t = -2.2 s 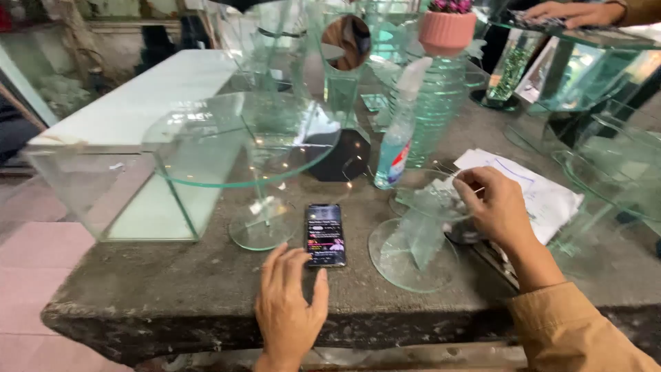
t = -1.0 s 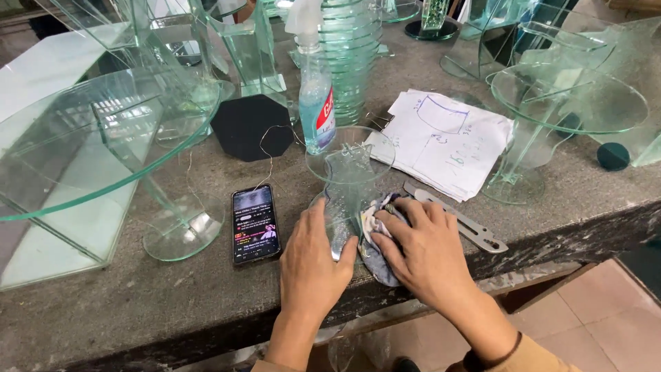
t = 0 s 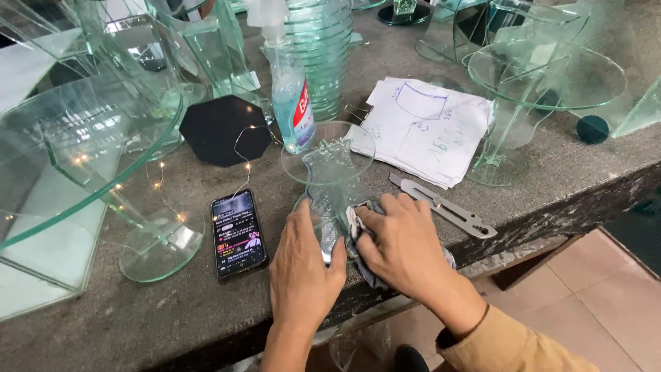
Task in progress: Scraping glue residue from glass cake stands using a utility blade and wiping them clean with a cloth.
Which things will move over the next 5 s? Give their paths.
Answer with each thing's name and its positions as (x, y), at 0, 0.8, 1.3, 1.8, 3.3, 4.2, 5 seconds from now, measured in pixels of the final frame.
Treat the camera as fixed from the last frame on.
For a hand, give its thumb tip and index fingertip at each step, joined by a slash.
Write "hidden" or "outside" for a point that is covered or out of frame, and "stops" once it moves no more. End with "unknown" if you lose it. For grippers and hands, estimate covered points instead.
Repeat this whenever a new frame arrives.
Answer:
small glass cake stand: (330, 191) (337, 192) (334, 199) (330, 200) (331, 213) (338, 221) (342, 232)
grey patterned cloth: (374, 240) (409, 299) (412, 257) (394, 258) (381, 172) stops
silver utility knife: (444, 207) (444, 207) (444, 207) (444, 207) hidden (469, 194) (445, 233)
left hand: (341, 242)/(307, 201) (327, 235)/(305, 198) (350, 195)/(336, 161) (362, 195)/(329, 166) (334, 230)/(312, 201) (340, 213)/(319, 195) (352, 227)/(325, 205)
right hand: (366, 233)/(369, 227) (421, 292)/(404, 276) (360, 240)/(349, 214) (379, 247)/(379, 240) (371, 136)/(392, 97) (491, 206)/(494, 206) (471, 246)/(443, 199)

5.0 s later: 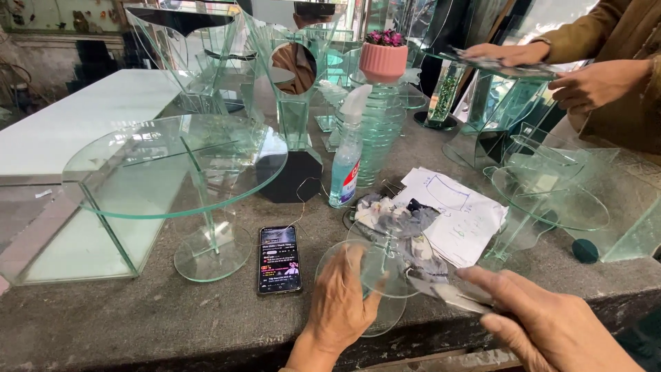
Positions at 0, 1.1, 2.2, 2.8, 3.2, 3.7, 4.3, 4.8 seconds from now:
small glass cake stand: (378, 277) (372, 263) (373, 262) (373, 260) (376, 263) (372, 262) (371, 263) (367, 263)
silver utility knife: (463, 298) (430, 244) (428, 245) (431, 248) (428, 246) (419, 239) (405, 236) (425, 238)
left hand: (388, 274)/(368, 252) (381, 262)/(361, 250) (382, 262)/(360, 252) (382, 262)/(362, 251) (387, 259)/(365, 253) (383, 261)/(361, 251) (384, 261)/(360, 252) (377, 262)/(357, 255)
right hand: (482, 315)/(461, 271) (446, 251)/(414, 240) (443, 253)/(413, 236) (454, 266)/(422, 241) (453, 262)/(429, 241) (434, 255)/(419, 238) (421, 251)/(399, 228) (436, 246)/(413, 236)

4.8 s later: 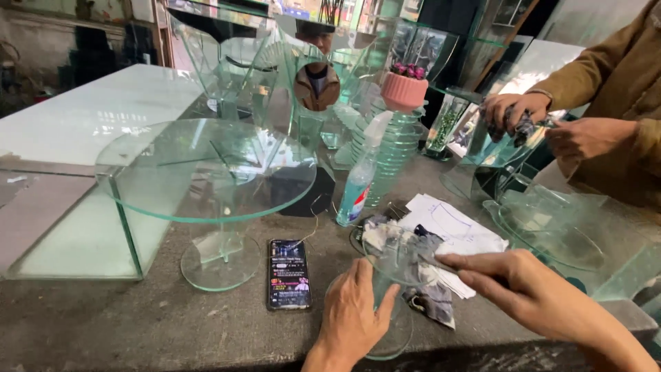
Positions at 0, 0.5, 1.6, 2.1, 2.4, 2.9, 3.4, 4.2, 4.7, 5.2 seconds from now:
small glass cake stand: (385, 285) (391, 286) (393, 286) (396, 278) (399, 281) (393, 285) (394, 284) (393, 287) (393, 288) (390, 303)
silver utility knife: (454, 267) (458, 262) (454, 265) (461, 265) (458, 272) (449, 268) (457, 260) (460, 272) (469, 247) (447, 280)
left hand: (396, 285)/(375, 276) (401, 286)/(379, 271) (402, 288)/(380, 274) (398, 291)/(377, 266) (394, 293)/(375, 263) (401, 287)/(380, 272) (406, 286)/(383, 273) (404, 287)/(382, 275) (402, 288)/(379, 271) (402, 301)/(381, 275)
right hand: (461, 275)/(435, 263) (471, 269)/(443, 255) (458, 271)/(430, 256) (468, 274)/(444, 259) (467, 275)/(439, 271) (462, 276)/(435, 262) (465, 270)/(442, 257) (472, 281)/(443, 266) (480, 262)/(464, 242) (451, 284)/(456, 264)

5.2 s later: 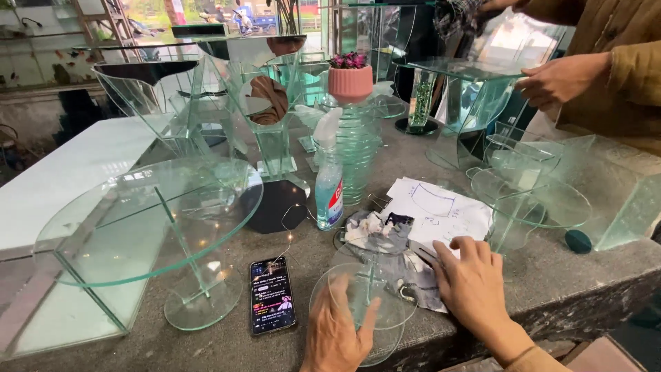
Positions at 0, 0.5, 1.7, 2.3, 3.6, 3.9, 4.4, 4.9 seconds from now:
small glass cake stand: (367, 306) (361, 292) (364, 287) (363, 288) (365, 284) (372, 291) (381, 305) (380, 311)
grey patterned cloth: (393, 253) (382, 243) (396, 269) (402, 282) (393, 266) stops
silver utility knife: (432, 263) (448, 267) hidden hidden (447, 271) (457, 262) (458, 294) (456, 314)
left hand: (378, 301)/(352, 279) (369, 290)/(340, 256) (373, 287)/(351, 268) (371, 288)/(352, 267) (377, 286)/(354, 281) (387, 298)/(360, 279) (386, 314)/(366, 293) (407, 330)/(367, 298)
right hand: (435, 267)/(436, 245) (395, 284)/(406, 272) (356, 224)/(371, 229) (372, 251)/(374, 235) (456, 278)/(461, 272) (470, 274)/(476, 270) (479, 315)/(465, 274) (486, 333)/(462, 289)

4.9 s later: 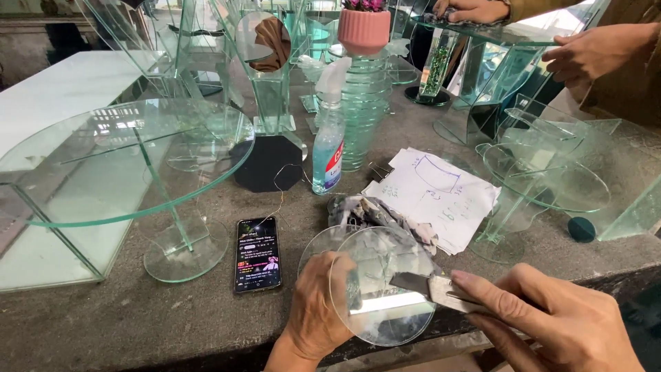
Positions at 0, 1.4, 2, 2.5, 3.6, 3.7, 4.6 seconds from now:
small glass cake stand: (367, 281) (363, 279) (360, 278) (357, 269) (354, 263) stops
silver utility knife: (449, 292) (453, 287) (447, 287) outside (391, 293) (389, 292) (409, 299)
left hand: (392, 302)/(354, 267) (374, 303)/(351, 266) (360, 291)/(347, 265) (370, 288)/(347, 247) (353, 265)/(337, 263) (353, 265)/(335, 264) (349, 271)/(337, 262)
right hand: (476, 313)/(458, 266) (479, 309)/(462, 260) (471, 312)/(456, 261) outside (418, 311)/(421, 312) (420, 313)/(420, 314) (439, 330)/(433, 315)

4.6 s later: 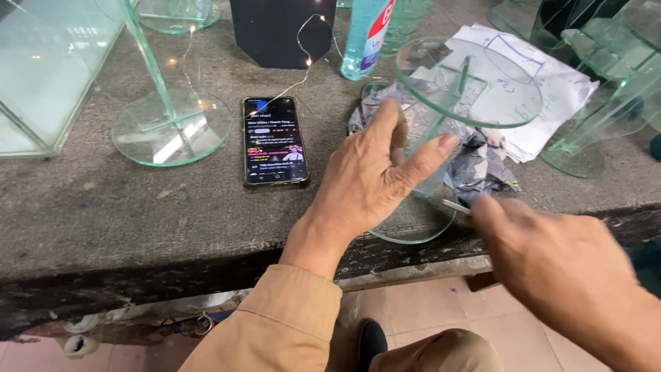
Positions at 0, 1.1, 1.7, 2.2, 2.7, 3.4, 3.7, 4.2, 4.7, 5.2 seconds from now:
small glass cake stand: (438, 143) (437, 152) (436, 149) (429, 149) stops
silver utility knife: (465, 211) (462, 214) (451, 212) (452, 212) (443, 211) (429, 224) (433, 212) (433, 218) (430, 216) (435, 210)
left hand: (445, 147)/(402, 147) (448, 147)/(399, 151) (449, 145)/(399, 153) (445, 144)/(407, 148) (447, 141)/(422, 105) (442, 143)/(412, 134) (447, 140)/(413, 125) (444, 143)/(409, 142) (446, 143)/(418, 134) (448, 143)/(418, 127)
right hand: (504, 247)/(497, 229) (507, 252)/(492, 241) (496, 249)/(481, 233) (493, 246)/(479, 228) (477, 234)/(473, 234) (468, 254)/(457, 241) (468, 243)/(464, 234) (441, 231)/(464, 242) (457, 235)/(464, 246) (455, 228)/(469, 239)

